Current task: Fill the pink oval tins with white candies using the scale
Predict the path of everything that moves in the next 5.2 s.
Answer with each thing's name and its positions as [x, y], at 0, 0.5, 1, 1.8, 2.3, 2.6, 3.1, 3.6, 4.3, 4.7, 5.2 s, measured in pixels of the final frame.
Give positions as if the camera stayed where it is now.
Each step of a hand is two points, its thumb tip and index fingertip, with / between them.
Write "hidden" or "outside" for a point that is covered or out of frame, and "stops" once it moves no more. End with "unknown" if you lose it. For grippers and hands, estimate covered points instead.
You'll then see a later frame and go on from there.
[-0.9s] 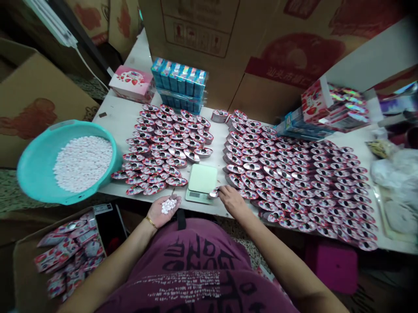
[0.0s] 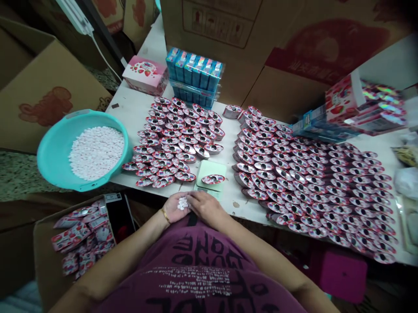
pink oval candy pack: [213, 179] [213, 179] [210, 179] [236, 121] [224, 126] stops
pink oval candy pack: [233, 111] [233, 111] [233, 111] [233, 111] [238, 106] [216, 168] [215, 174] [215, 174] [218, 170] [213, 178] [214, 174]
handful of white candies: [183, 203] [178, 210] [180, 205] [158, 203] [165, 210] [184, 209] [190, 214] [178, 224] [188, 208] [206, 193] [207, 192]
left hand: [187, 194]/[191, 193] [184, 201]/[187, 200] [183, 198]/[186, 198] [161, 196]/[163, 193] [166, 202]/[167, 198] [183, 201]/[186, 196] [194, 204]/[196, 204] [185, 213]/[187, 214] [190, 194]/[194, 198] [211, 181]/[210, 186] [210, 178]/[209, 183]
right hand: [193, 206]/[188, 199] [188, 211]/[186, 211] [214, 184]/[209, 174] [234, 118]/[232, 115] [244, 109]/[241, 109] [225, 172]/[222, 171] [198, 214]/[193, 212] [184, 224]/[183, 223] [219, 167]/[217, 159] [219, 169]/[212, 169] [218, 176]/[220, 178]

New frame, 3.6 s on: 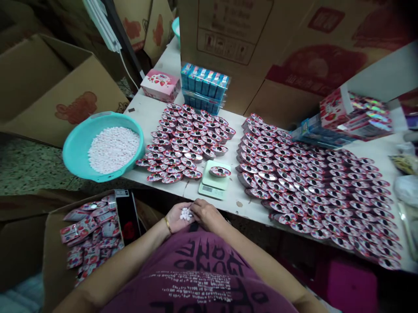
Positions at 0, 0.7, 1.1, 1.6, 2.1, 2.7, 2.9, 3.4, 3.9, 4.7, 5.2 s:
pink oval candy pack: [220, 171] [223, 167] [219, 173] [221, 169] [222, 169] [220, 172] [219, 171] [227, 165] [215, 173] [212, 175] [216, 170]
handful of white candies: [186, 214] [195, 199] [212, 186] [213, 186] [197, 201] [179, 201] [181, 201] [188, 197] [208, 188] [203, 188] [208, 184]
left hand: [192, 205]/[194, 205] [198, 187]/[201, 191] [218, 175]/[216, 181] [217, 174]/[215, 178] [200, 188]/[203, 192] [179, 190]/[180, 194] [181, 190]/[183, 193] [190, 186]/[193, 188] [212, 177]/[211, 181] [207, 178]/[205, 183] [210, 173]/[210, 177]
right hand: [193, 213]/[191, 212] [225, 164]/[222, 157] [225, 165]/[218, 166] [224, 171]/[225, 174] [202, 193]/[199, 192] [223, 178]/[225, 163] [219, 181]/[219, 165] [226, 162]/[222, 156] [220, 166]/[216, 162] [223, 167]/[217, 166] [226, 164]/[221, 161]

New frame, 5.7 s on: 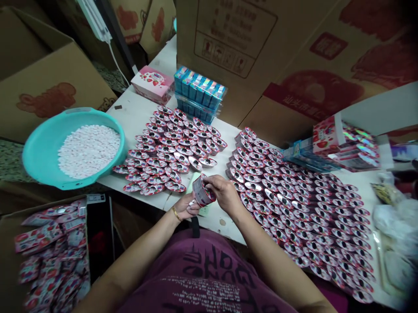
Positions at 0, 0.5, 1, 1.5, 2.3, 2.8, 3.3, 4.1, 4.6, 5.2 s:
pink oval candy pack: [203, 190] [195, 194] [199, 190] [200, 193] [200, 193] [197, 190] [231, 134] [226, 140] stops
pink oval candy pack: hidden hidden hidden hidden hidden hidden hidden [259, 126] [202, 188] [204, 191]
handful of white candies: [193, 204] [184, 211] [162, 224] [150, 231] [132, 197] [94, 161] [83, 154] [171, 211] [177, 214] [171, 242]
left hand: [196, 192]/[198, 197] [188, 200]/[192, 203] [167, 216]/[174, 211] [154, 218]/[159, 219] [135, 183]/[136, 185] [107, 157]/[104, 161] [76, 146]/[92, 152] [170, 203]/[172, 200] [179, 207]/[185, 202] [175, 238]/[186, 228]
right hand: [208, 185]/[200, 180] [201, 201]/[201, 183] [202, 198]/[200, 185] [208, 178]/[205, 177] [216, 191]/[213, 187] [200, 196]/[198, 185] [232, 135]/[233, 130] [265, 129]/[265, 126] [205, 192]/[203, 187] [181, 239]/[178, 238]

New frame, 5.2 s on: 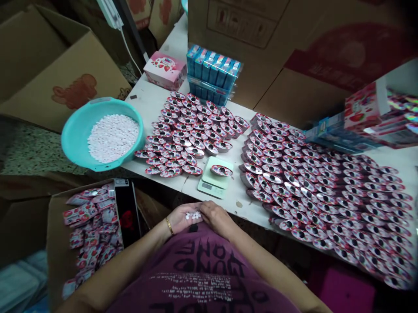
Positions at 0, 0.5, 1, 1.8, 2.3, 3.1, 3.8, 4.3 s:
pink oval candy pack: [221, 170] [219, 169] [221, 169] [219, 169] [221, 169] [206, 177] [185, 177] [185, 177]
pink oval candy pack: hidden hidden hidden hidden [260, 193] [260, 193] [260, 194] [226, 177]
handful of white candies: [193, 216] [194, 208] [195, 210] [198, 196] [187, 202] [184, 198] [181, 194] [197, 195]
left hand: [196, 212]/[205, 204] [197, 204]/[204, 199] [201, 209]/[208, 199] [201, 193]/[207, 186] [195, 194]/[198, 193] unknown
right hand: [202, 213]/[199, 213] [223, 177]/[220, 176] [202, 210]/[197, 207] [227, 170]/[224, 168] [229, 192]/[225, 191] [212, 183]/[209, 172] [262, 199]/[262, 196] [231, 182]/[230, 184]

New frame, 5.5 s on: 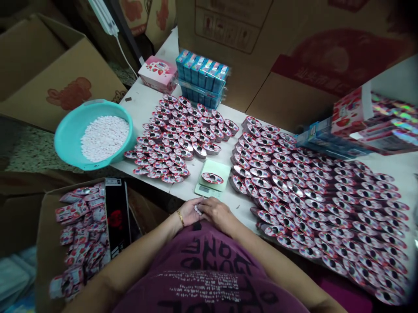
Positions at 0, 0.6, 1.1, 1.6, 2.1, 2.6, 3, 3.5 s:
pink oval candy pack: [212, 178] [193, 161] stops
pink oval candy pack: [238, 183] [238, 183] [239, 181] [213, 177] stops
handful of white candies: [197, 210] [174, 204] [184, 192] [192, 196] [187, 214] [193, 208] [190, 202] [167, 201]
left hand: [204, 198]/[206, 201] [176, 194]/[179, 197] [188, 186]/[192, 185] [194, 190]/[200, 188] [191, 204]/[195, 206] [199, 200]/[203, 200] [194, 195]/[200, 195] [170, 191]/[172, 188]
right hand: [201, 214]/[197, 209] [190, 165]/[188, 157] [241, 190]/[240, 189] [212, 186]/[210, 182] [192, 215]/[190, 213] [203, 204]/[200, 204] [220, 179]/[215, 176] [218, 185]/[220, 173]

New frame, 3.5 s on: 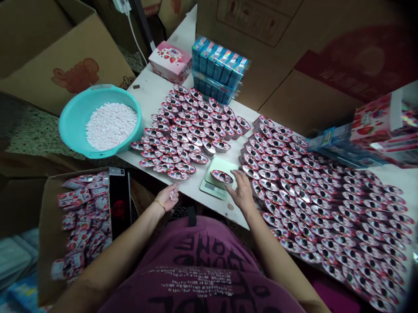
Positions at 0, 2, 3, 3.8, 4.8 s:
pink oval candy pack: [221, 177] [180, 183] stops
pink oval candy pack: hidden [210, 181] [218, 179] [244, 144] [240, 112]
handful of white candies: [173, 196] [177, 206] [191, 213] [180, 198] [180, 190]
left hand: [177, 186]/[179, 183] [180, 196]/[184, 198] [195, 214]/[204, 204] [185, 194]/[188, 191] [184, 183]/[185, 179]
right hand: [227, 184]/[230, 172] [221, 188]/[218, 189] [196, 212]/[193, 211] [244, 151]/[246, 142] [270, 108]/[272, 107]

